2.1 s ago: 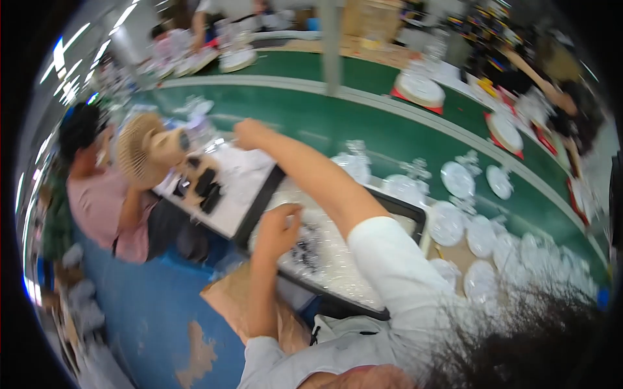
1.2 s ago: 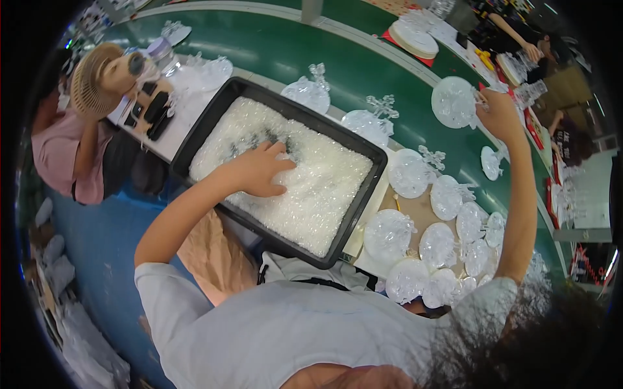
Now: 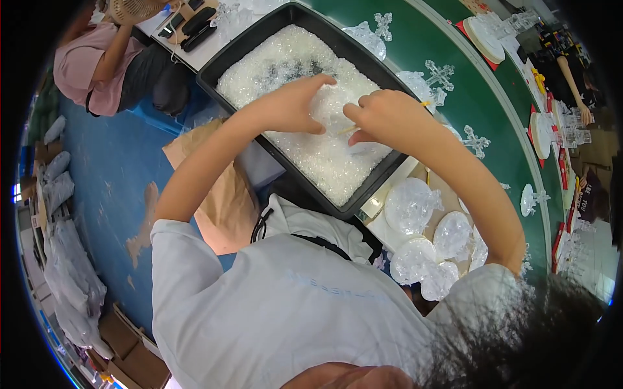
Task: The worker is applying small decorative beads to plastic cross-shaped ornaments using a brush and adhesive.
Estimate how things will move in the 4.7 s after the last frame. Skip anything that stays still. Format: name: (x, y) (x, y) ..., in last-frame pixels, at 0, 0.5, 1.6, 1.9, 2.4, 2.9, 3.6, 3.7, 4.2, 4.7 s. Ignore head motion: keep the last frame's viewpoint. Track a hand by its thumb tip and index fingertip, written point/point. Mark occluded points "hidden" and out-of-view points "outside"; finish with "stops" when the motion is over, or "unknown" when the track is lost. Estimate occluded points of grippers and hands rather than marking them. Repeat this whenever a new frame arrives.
thin yellow-handled brush: (385, 117) (348, 99) (387, 148) (388, 150) (385, 142) (388, 140) outside outside outside outside
clear cross ornament with round base: (336, 112) (336, 120) (339, 96) (334, 99) (333, 89) (320, 101) outside outside outside (324, 11)
left hand: (316, 134)/(328, 87) (319, 146)/(318, 118) (301, 64)/(325, 59) (301, 76)/(324, 68) (263, 62)/(303, 50) (261, 39)/(270, 27) (210, 33)/(203, 18) (220, 42)/(213, 22) (218, 59)/(203, 38) (215, 71)/(205, 58)
right hand: (365, 139)/(362, 118) (348, 109)/(337, 78) (377, 110)/(370, 105) (377, 112)/(371, 108) (372, 105)/(365, 102) (363, 104)/(356, 106) outside outside outside outside/(305, 2)

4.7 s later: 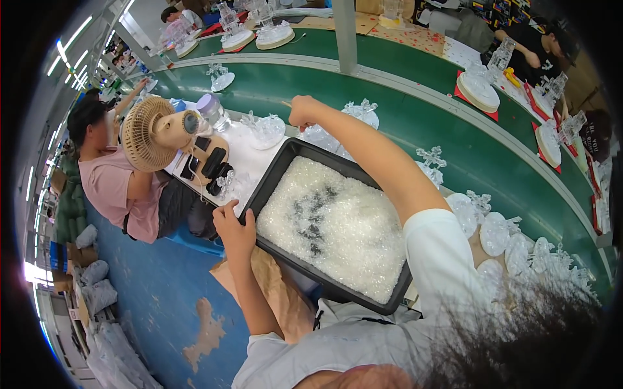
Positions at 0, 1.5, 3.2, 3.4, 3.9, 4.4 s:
thin yellow-handled brush: (289, 105) (419, 178) (359, 199) (372, 196) (408, 231) (402, 246)
clear cross ornament with round base: (360, 117) (365, 171) (365, 229) (369, 220) (364, 223) (373, 229)
left hand: (248, 212)/(235, 201) (319, 254)/(321, 215) (350, 261)/(349, 235) (342, 256)/(338, 236) (351, 264)/(351, 250) (350, 264)/(350, 243)
right hand: (298, 119)/(299, 124) (400, 179)/(394, 177) (376, 201)/(376, 194) (383, 205)/(391, 202) (390, 217)/(390, 216) (390, 232)/(392, 224)

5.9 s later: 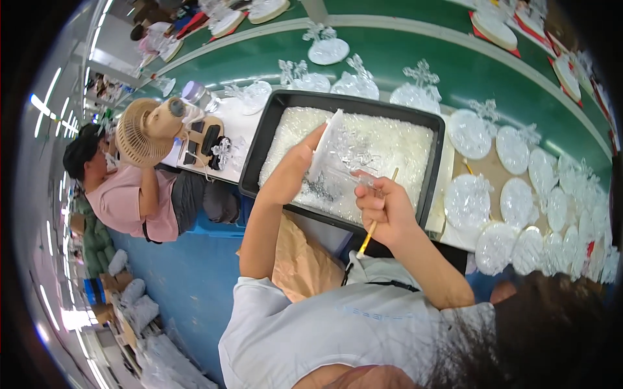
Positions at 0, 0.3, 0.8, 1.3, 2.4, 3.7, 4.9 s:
thin yellow-handled brush: (378, 214) (412, 180) (466, 23) (434, 1) (381, 160) (384, 89) (414, 150)
clear cross ornament with round base: (336, 154) (332, 138) (434, 21) (432, 31) stops
clear cross ornament with round base: (328, 50) (328, 50) (328, 50) (328, 50) (360, 158) (365, 161) (372, 142)
left hand: (297, 139)/(317, 123) (293, 148)/(313, 129) (340, 178)/(341, 160) (332, 173)/(329, 156) (333, 193)/(328, 156) (365, 192)/(351, 161) (347, 142)/(346, 128)
right hand: (371, 180)/(353, 172) (388, 153)/(381, 131) (441, 5)/(444, 13) (432, 2)/(443, 4) (393, 141)/(362, 140) (379, 148)/(381, 140) (406, 154)/(411, 142)

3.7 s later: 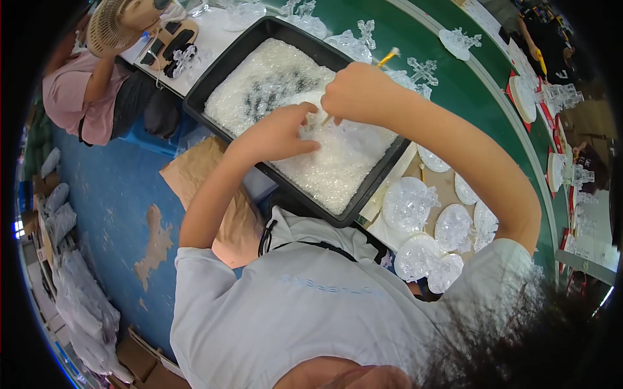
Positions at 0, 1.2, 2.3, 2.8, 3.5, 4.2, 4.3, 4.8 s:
thin yellow-handled brush: (382, 63) (382, 133) (330, 161) (331, 155) (372, 216) (402, 267) (406, 265) (404, 237)
clear cross ornament with round base: (326, 122) (345, 106) (280, 92) (282, 83) (458, 205) (394, 260) (391, 252) (379, 231)
clear cross ornament with round base: (408, 204) (408, 204) (408, 204) (408, 204) (408, 204) (407, 180) (406, 178) (401, 176)
left hand: (311, 152)/(309, 116) (316, 95)/(321, 81) (256, 85)/(259, 50) (201, 66)/(233, 39) (419, 133)/(433, 122) (414, 156)/(428, 156) (414, 151)/(425, 152) (404, 149)/(410, 146)
right hand: (345, 115)/(352, 108) (372, 133)/(382, 125) (317, 140)/(324, 145) (312, 140)/(323, 147) (444, 277)/(463, 280) (399, 263)/(410, 269) (397, 250)/(407, 256) (395, 226)/(401, 235)

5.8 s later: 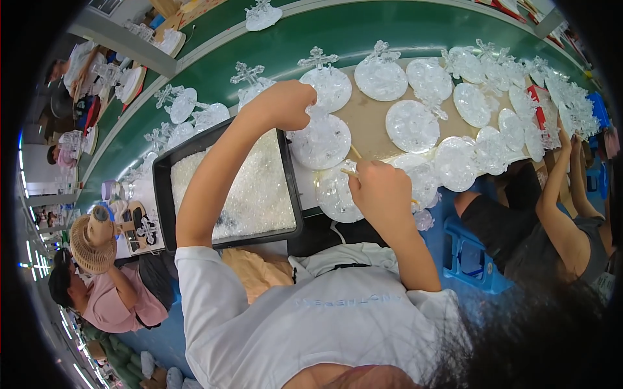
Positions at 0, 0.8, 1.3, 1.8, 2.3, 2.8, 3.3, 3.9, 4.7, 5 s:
thin yellow-handled brush: (370, 183) (363, 169) hidden hidden hidden (231, 160) (259, 150) (257, 153) (269, 226) (260, 227)
clear cross ornament with round base: (182, 103) (182, 103) (182, 103) (233, 79) (184, 93) (252, 175) (242, 174) (265, 173) (228, 180) (219, 183)
left hand: (294, 114)/(308, 104) (300, 117)/(305, 111) (251, 125)/(241, 116) (260, 211)/(259, 174) (239, 217)/(224, 183) (245, 197)/(224, 163) (253, 199)/(228, 171) (256, 211)/(249, 198) (180, 172)/(199, 159) (162, 182)/(185, 161)
right hand: (354, 180)/(366, 182) (358, 175)/(370, 172) (322, 147)/(328, 128) (227, 60)/(205, 60) (195, 60)/(198, 56) (243, 156)/(234, 146) (264, 172)/(255, 161) (236, 162)/(228, 158) (252, 203)/(248, 202) (245, 202)/(254, 208)

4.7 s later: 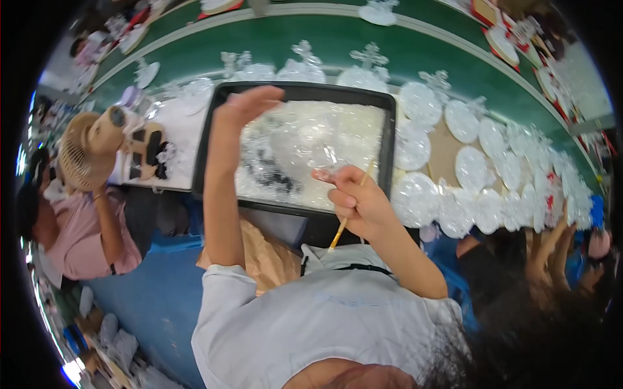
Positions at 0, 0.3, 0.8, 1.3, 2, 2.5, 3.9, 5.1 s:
thin yellow-handled brush: (350, 209) (342, 207) (338, 201) (336, 201) (348, 208) hidden (188, 83) (367, 91)
clear cross ornament with round base: (313, 146) (307, 144) (283, 150) (284, 157) (303, 144) (352, 126) (217, 87) (194, 92)
clear cross ornament with round base: (195, 94) (195, 94) (195, 94) (195, 94) (195, 94) (195, 97) (171, 124) (171, 124)
clear cross ornament with round base: (147, 74) (147, 74) (147, 74) (147, 74) (147, 74) (147, 74) (147, 74) (325, 102)
left hand: (272, 110)/(290, 109) (246, 110)/(277, 103) (185, 98)/(227, 81) (250, 145)/(266, 133) (192, 120)/(237, 112) (168, 88)/(167, 93) (228, 157)/(209, 147) (305, 179)/(297, 128)
right hand: (337, 180)/(339, 178) (331, 176)/(346, 186) (323, 177)/(344, 183) (317, 193)/(334, 210) (335, 194)/(332, 204) (414, 164)/(394, 153) (196, 79)/(196, 78) (346, 98)/(329, 90)

